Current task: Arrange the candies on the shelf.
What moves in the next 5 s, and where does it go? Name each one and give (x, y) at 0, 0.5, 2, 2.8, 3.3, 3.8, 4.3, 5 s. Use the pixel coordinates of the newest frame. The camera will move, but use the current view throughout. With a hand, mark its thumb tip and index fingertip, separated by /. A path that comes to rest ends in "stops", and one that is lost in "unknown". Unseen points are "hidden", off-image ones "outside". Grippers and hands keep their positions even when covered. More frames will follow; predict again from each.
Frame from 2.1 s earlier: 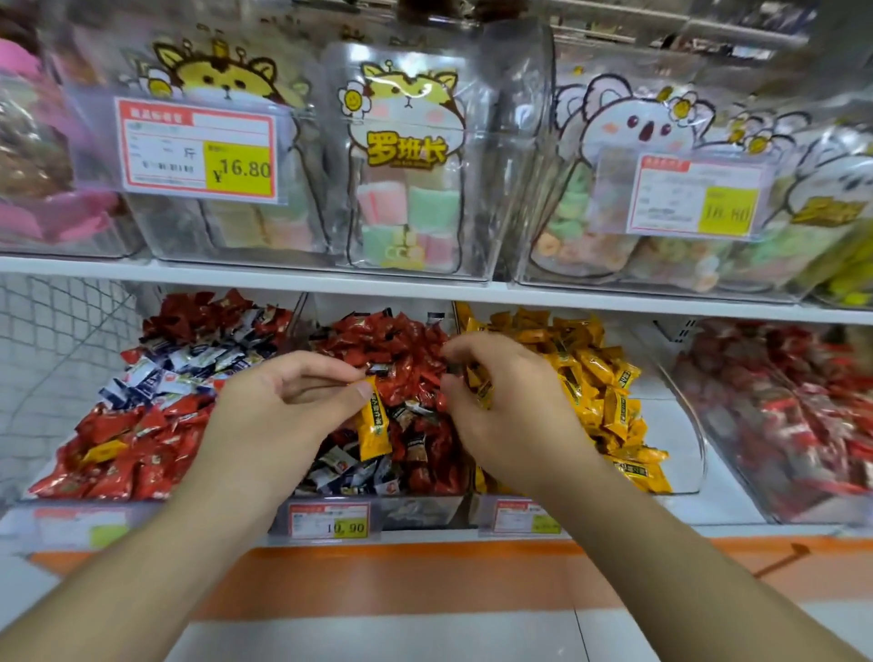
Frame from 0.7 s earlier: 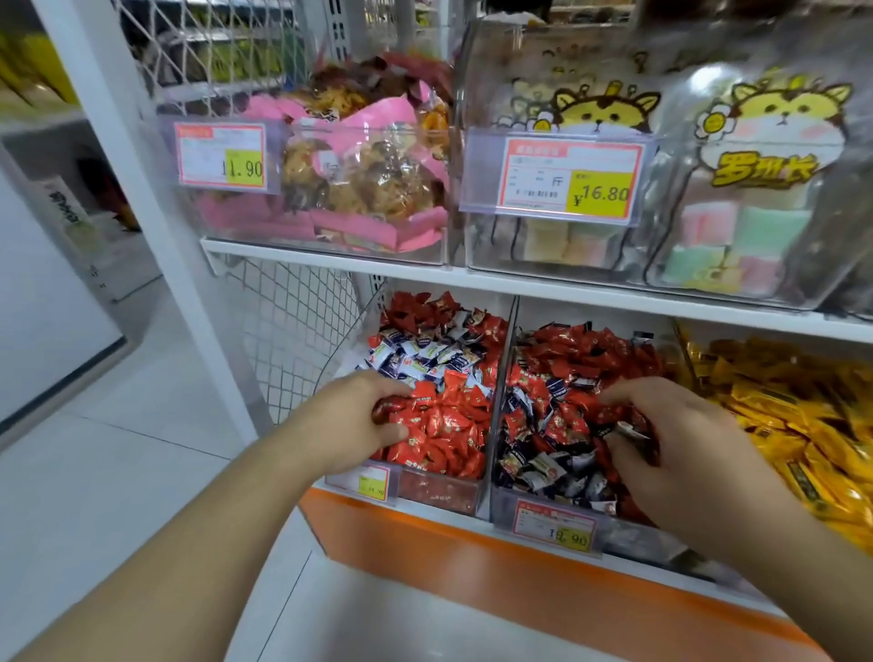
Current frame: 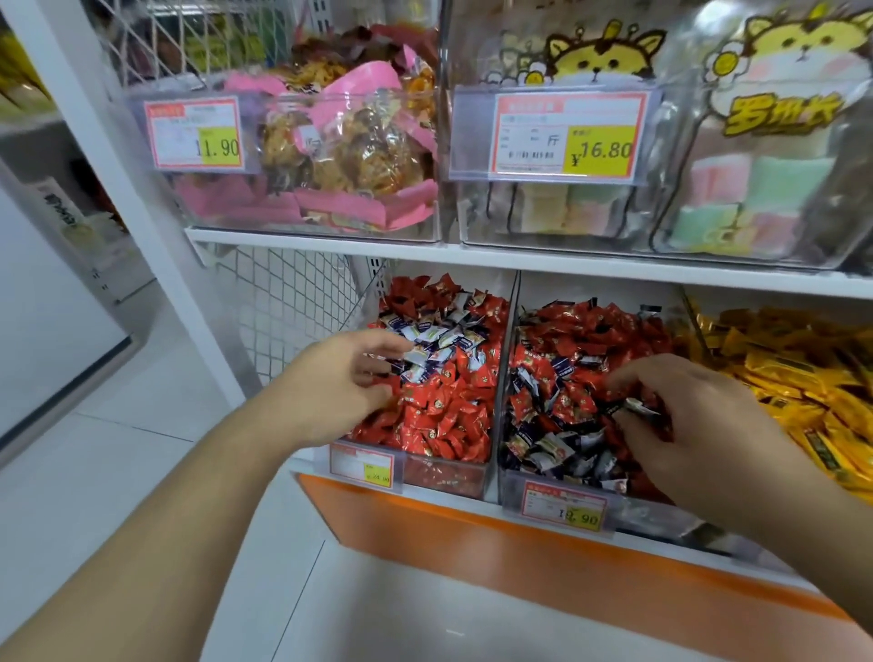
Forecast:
yellow wrapped candy: hidden hidden hidden hidden hidden (406, 402) (406, 402) (392, 374)
left hand: (390, 392)/(415, 348) (381, 410)/(403, 384) (451, 374)/(471, 364) (404, 409)/(429, 367) (394, 397)/(422, 387) (383, 403)/(413, 374) (399, 420)/(420, 380) (414, 373)/(405, 368)
right hand: (623, 420)/(604, 383) (620, 424)/(600, 389) (733, 379)/(740, 330) (510, 445)/(475, 384) (516, 445)/(481, 385) stops

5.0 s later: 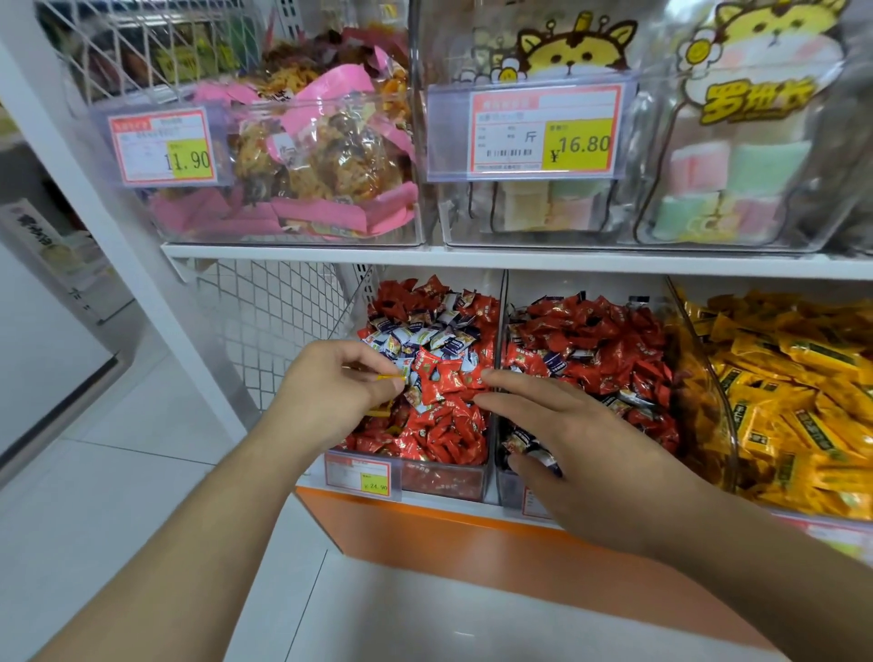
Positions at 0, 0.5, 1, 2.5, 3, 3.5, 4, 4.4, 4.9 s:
yellow wrapped candy: (383, 381) (571, 385) hidden hidden hidden hidden hidden hidden hidden
left hand: (406, 379)/(397, 374) (559, 367)/(539, 371) (547, 371)/(551, 372) (406, 401)/(413, 364) (398, 442)/(434, 417) (360, 421)/(429, 404) (358, 423)/(397, 410) (355, 437)/(403, 412) (383, 446)/(407, 415)
right hand: (513, 449)/(474, 386) (545, 407)/(544, 360) (784, 357)/(805, 309) (508, 445)/(468, 405) (513, 449)/(470, 406) stops

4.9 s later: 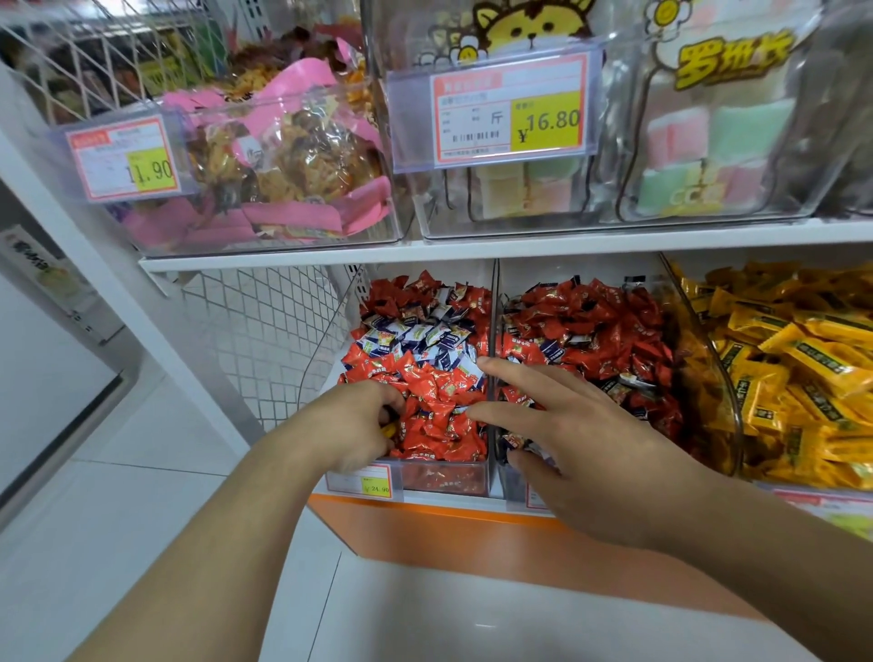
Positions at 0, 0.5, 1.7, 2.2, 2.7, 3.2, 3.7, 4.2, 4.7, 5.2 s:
yellow wrapped candy: (390, 429) (376, 376) hidden hidden hidden hidden hidden hidden hidden hidden
yellow wrapped candy: hidden hidden hidden hidden hidden (379, 443) (379, 416) (423, 383) (705, 298) hidden
left hand: (383, 447)/(406, 414) (385, 388)/(384, 376) (543, 395)/(534, 352) (363, 417)/(387, 418) (349, 431)/(389, 439) (362, 422)/(384, 424) (358, 380)/(378, 382) (394, 344)/(407, 341) (519, 361)/(524, 345) (336, 369)/(328, 321)
right hand: (515, 446)/(464, 401) (522, 447)/(464, 397) (784, 326)/(795, 287) (571, 412)/(531, 356) (531, 429)/(487, 383) (555, 427)/(516, 375) (548, 427)/(510, 375) (531, 420)/(507, 349) (708, 322)/(719, 292) (516, 411)/(487, 359)

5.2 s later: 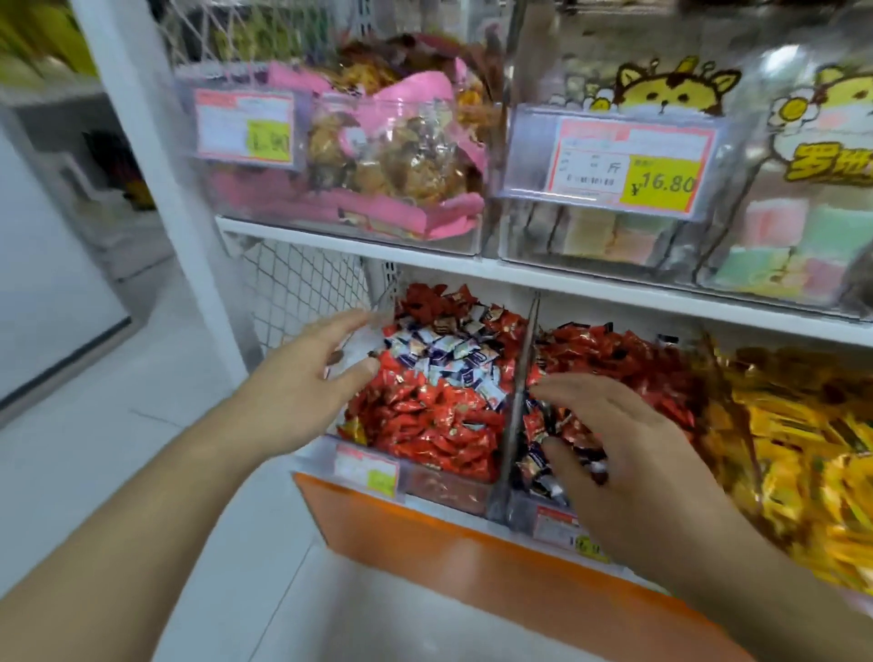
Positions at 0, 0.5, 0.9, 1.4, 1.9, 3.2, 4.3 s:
yellow wrapped candy: (353, 431) (353, 431) (374, 426) (486, 408) (698, 428) hidden hidden
left hand: (376, 362)/(376, 314) (351, 330)/(357, 303) (344, 326)/(357, 308) (508, 403)/(500, 361) (685, 457)/(660, 434) (402, 399)/(430, 392) (471, 428)/(476, 419)
right hand: (548, 442)/(529, 385) (360, 423)/(351, 417) (382, 409)/(371, 414) (503, 383)/(509, 375) (704, 456)/(703, 433) (535, 463)/(496, 425) (611, 473)/(594, 429)

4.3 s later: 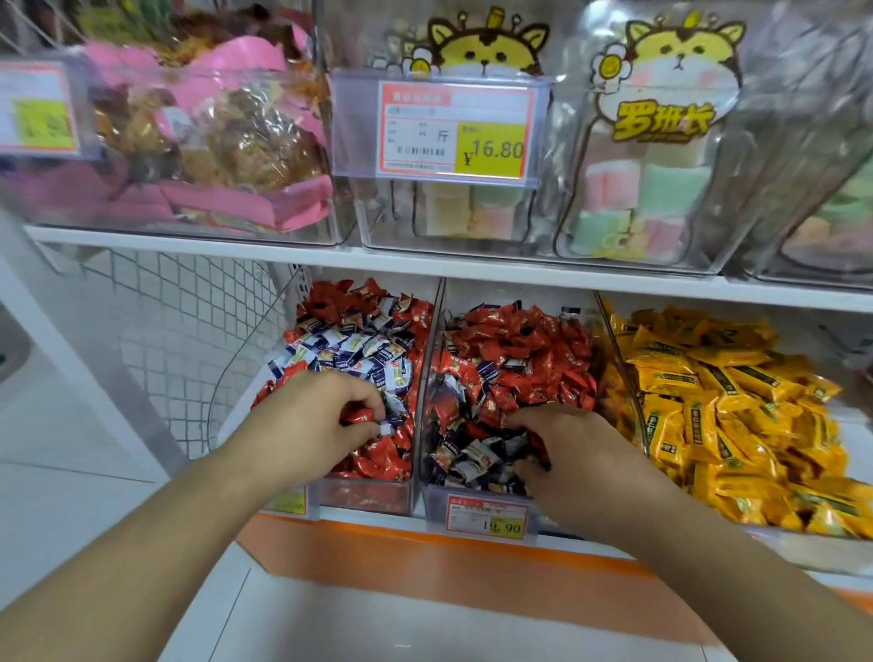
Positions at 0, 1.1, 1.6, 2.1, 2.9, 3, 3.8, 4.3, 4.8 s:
blue and white wrapped candy: hidden (395, 416) (376, 401) (477, 395) hidden hidden hidden hidden hidden
blue and white wrapped candy: hidden hidden hidden hidden hidden hidden hidden (384, 367) (334, 333)
left hand: (380, 428)/(384, 417) (394, 426)/(404, 404) (384, 398)/(391, 388) (485, 399)/(496, 366) (393, 427)/(398, 402) (394, 425)/(397, 408) (389, 361)/(395, 329) (396, 380)/(399, 344) (366, 333)/(360, 309)
right hand: (519, 451)/(502, 409) (516, 450)/(505, 408) (517, 438)/(508, 398) (544, 412)/(537, 373) (528, 432)/(512, 391) (525, 433)/(510, 391) (537, 426)/(524, 375) (523, 422)/(509, 382) (522, 428)/(508, 387)

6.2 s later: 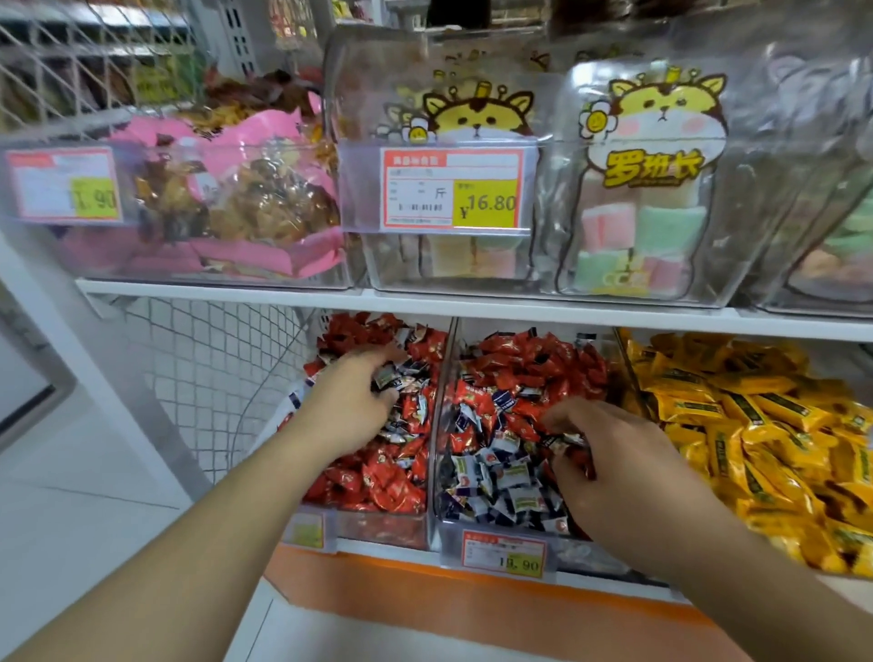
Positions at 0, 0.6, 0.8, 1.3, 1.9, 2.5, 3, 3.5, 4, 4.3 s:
blue and white wrapped candy: hidden hidden hidden hidden (390, 429) (373, 385) hidden hidden hidden hidden
blue and white wrapped candy: hidden hidden hidden hidden hidden hidden hidden (413, 414) (501, 467) hidden
left hand: (395, 389)/(404, 346) (397, 389)/(402, 361) (397, 377)/(399, 353) (499, 448)/(515, 396) (408, 441)/(404, 397) (386, 391)/(379, 367) (436, 397)/(446, 365) (425, 423)/(419, 409) (504, 423)/(499, 404) (409, 433)/(414, 383)
right hand: (556, 447)/(538, 403) (540, 457)/(522, 423) (543, 456)/(526, 418) (589, 436)/(571, 391) (529, 456)/(510, 410) (540, 454)/(520, 409) (572, 446)/(551, 404) (558, 452)/(540, 409) (562, 449)/(545, 408) (537, 456)/(518, 413)

